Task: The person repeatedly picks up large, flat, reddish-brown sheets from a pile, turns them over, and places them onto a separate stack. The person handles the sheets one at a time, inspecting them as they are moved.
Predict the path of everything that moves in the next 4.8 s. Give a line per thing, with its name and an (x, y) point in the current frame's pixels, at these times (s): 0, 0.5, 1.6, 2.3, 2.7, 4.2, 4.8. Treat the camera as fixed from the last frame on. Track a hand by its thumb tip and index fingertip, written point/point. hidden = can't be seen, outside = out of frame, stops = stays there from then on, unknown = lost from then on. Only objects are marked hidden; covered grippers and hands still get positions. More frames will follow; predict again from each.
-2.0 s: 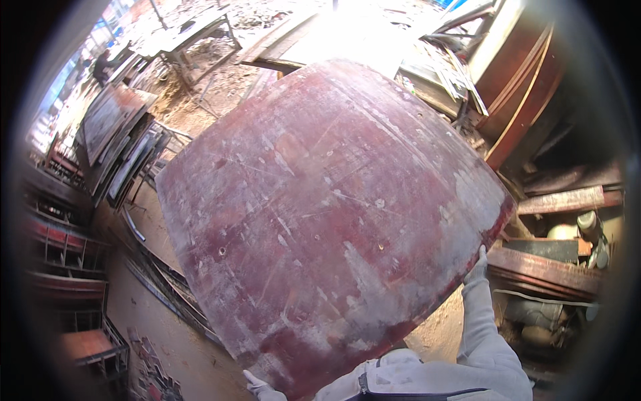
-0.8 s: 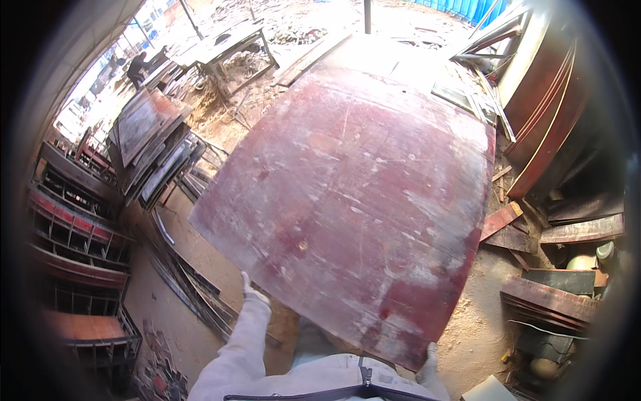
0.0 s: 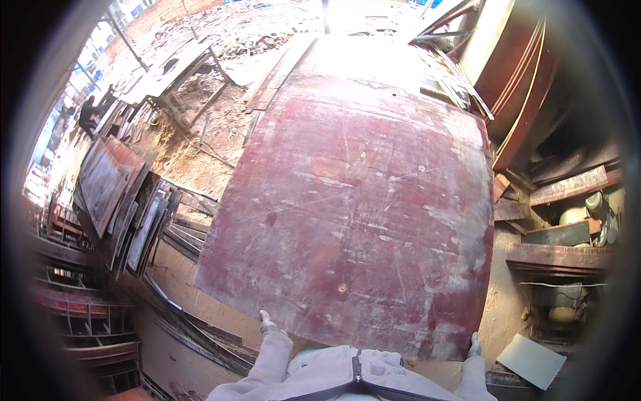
large reddish-brown plywood sheet: (356, 206) (358, 198) (364, 166) (373, 154) (374, 143) (383, 108) (381, 94)
left hand: (262, 307)/(273, 308) (260, 301)/(274, 300) (274, 265)/(286, 267) (282, 246)/(297, 248) (288, 226)/(300, 229) (315, 146)/(324, 153) (330, 136)/(325, 123)

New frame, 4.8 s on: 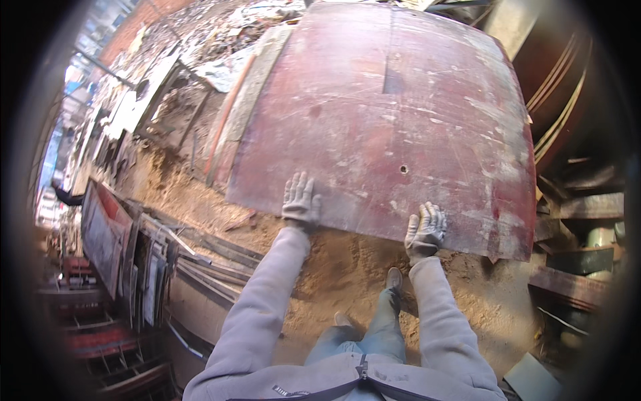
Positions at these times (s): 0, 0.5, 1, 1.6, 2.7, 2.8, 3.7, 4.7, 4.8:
large reddish-brown plywood sheet: (386, 125) (393, 92) (394, 66) (445, 53) (443, 61) (446, 66) (451, 230) (397, 301) (384, 297)
left hand: (316, 199)/(307, 180) (322, 152)/(318, 137) (333, 105)/(329, 94) (349, 34)/(337, 26) (410, 49)/(404, 61) (410, 46)/(406, 59) (323, 318)/(327, 319) (271, 380)/(276, 377) (260, 376)/(266, 373)
right hand: (416, 219)/(424, 208) (420, 168)/(428, 159) (423, 121)/(430, 113) (410, 97)/(422, 87) (473, 157)/(458, 153) (480, 158)/(474, 156) (505, 364)/(501, 347) outside outside

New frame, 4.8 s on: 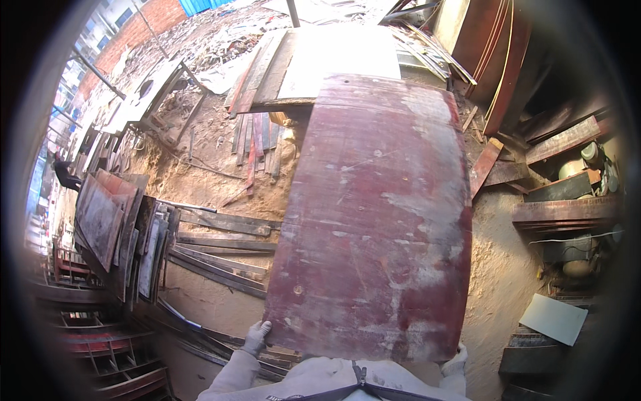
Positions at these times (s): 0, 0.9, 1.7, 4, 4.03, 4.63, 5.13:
large reddish-brown plywood sheet: (379, 211) (321, 188) (338, 204) (340, 213) (338, 211) (323, 189) (321, 175)
left hand: (266, 321)/(271, 321) (221, 275)/(228, 279) (254, 300)/(265, 307) (259, 319)/(268, 326) (256, 317)/(264, 324) (225, 275)/(228, 286) (220, 264)/(226, 273)
right hand: (458, 344)/(448, 337) (406, 308)/(397, 303) (440, 312)/(429, 301) (457, 317)/(440, 306) (455, 317)/(437, 307) (412, 305)/(401, 300) (411, 293)/(399, 288)

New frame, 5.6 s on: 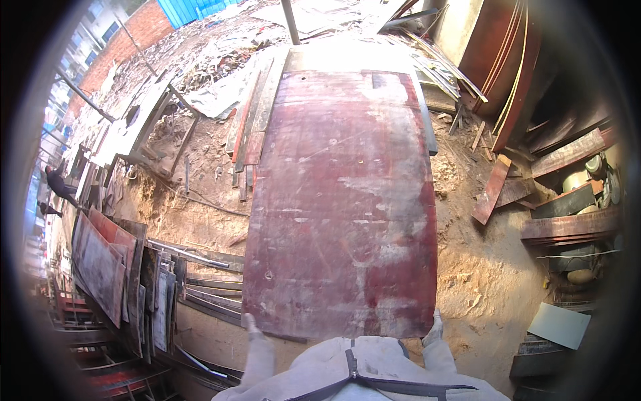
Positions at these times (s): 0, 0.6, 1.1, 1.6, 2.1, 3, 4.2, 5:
large reddish-brown plywood sheet: (343, 195) (343, 161) (349, 130) (352, 125) (354, 111) (394, 95) (378, 185) (479, 173)
left hand: (250, 312)/(261, 309) (281, 252)/(295, 247) (291, 188)/(304, 189) (330, 170)/(318, 157) (332, 137)/(326, 128) (333, 57)/(325, 55) (340, 264)/(345, 278) (401, 255)/(392, 249)
right hand: (438, 309)/(428, 305) (442, 247)/(431, 245) (442, 189)/(444, 200) (423, 178)/(429, 169) (420, 141)/(424, 134) (406, 101)/(411, 97) (417, 224)/(402, 237) (496, 229)/(488, 240)

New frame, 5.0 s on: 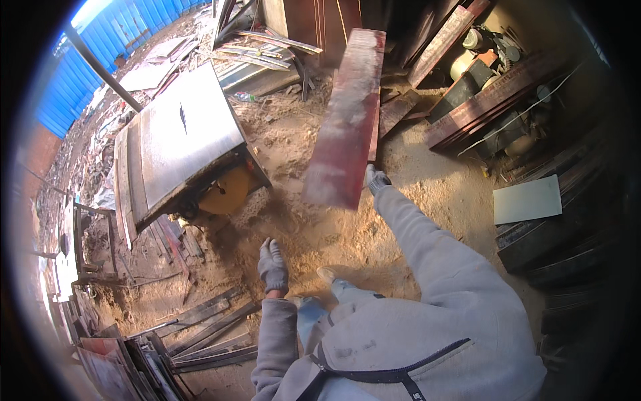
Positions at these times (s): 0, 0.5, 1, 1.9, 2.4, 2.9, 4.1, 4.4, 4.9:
large reddish-brown plywood sheet: (349, 118) (370, 133) stops
long gray-stained red plywood sheet: (103, 373) (103, 373) (103, 373) (103, 373) (124, 398) outside outside outside outside
left hand: (272, 248)/(268, 245) (293, 371)/(295, 374) (314, 370)/(312, 373) outside outside outside outside outside outside
right hand: (369, 166)/(373, 178) (377, 271)/(381, 271) (323, 262)/(323, 258) (239, 299)/(243, 300) (246, 323)/(252, 322) (189, 333)/(194, 329) (230, 398)/outside (260, 399)/(265, 400) (280, 347)/(278, 351)

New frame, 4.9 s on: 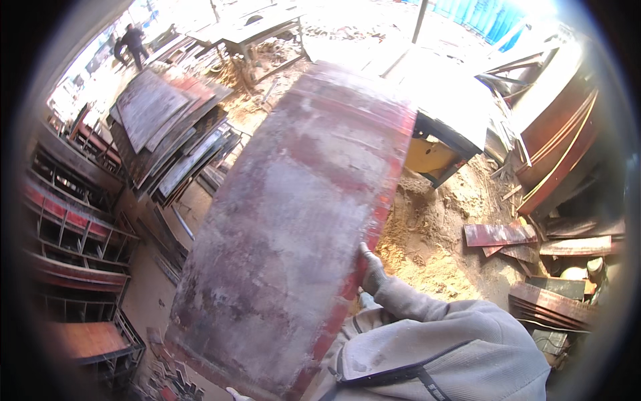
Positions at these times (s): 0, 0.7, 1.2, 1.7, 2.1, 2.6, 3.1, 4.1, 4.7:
long gray-stained red plywood sheet: (295, 226) (377, 184) (383, 159) (403, 135) (411, 118) (413, 112) (410, 99) (429, 80) (433, 76)
left hand: (225, 385)/(228, 386) (272, 322)/(274, 329) (286, 297)/(288, 310) (300, 278)/(299, 294) (326, 243)/(324, 260) (353, 212)/(362, 222) (368, 185)/(377, 198) (371, 120)/(373, 130) (391, 116)/(393, 126)
right hand: (363, 244)/(348, 247) (417, 208)/(404, 213) (410, 201)/(405, 211) (421, 181)/(416, 193) (434, 156)/(429, 167) (433, 166)/(430, 180) (426, 204)/(411, 216) (417, 139)/(429, 139) (418, 109)/(425, 107)

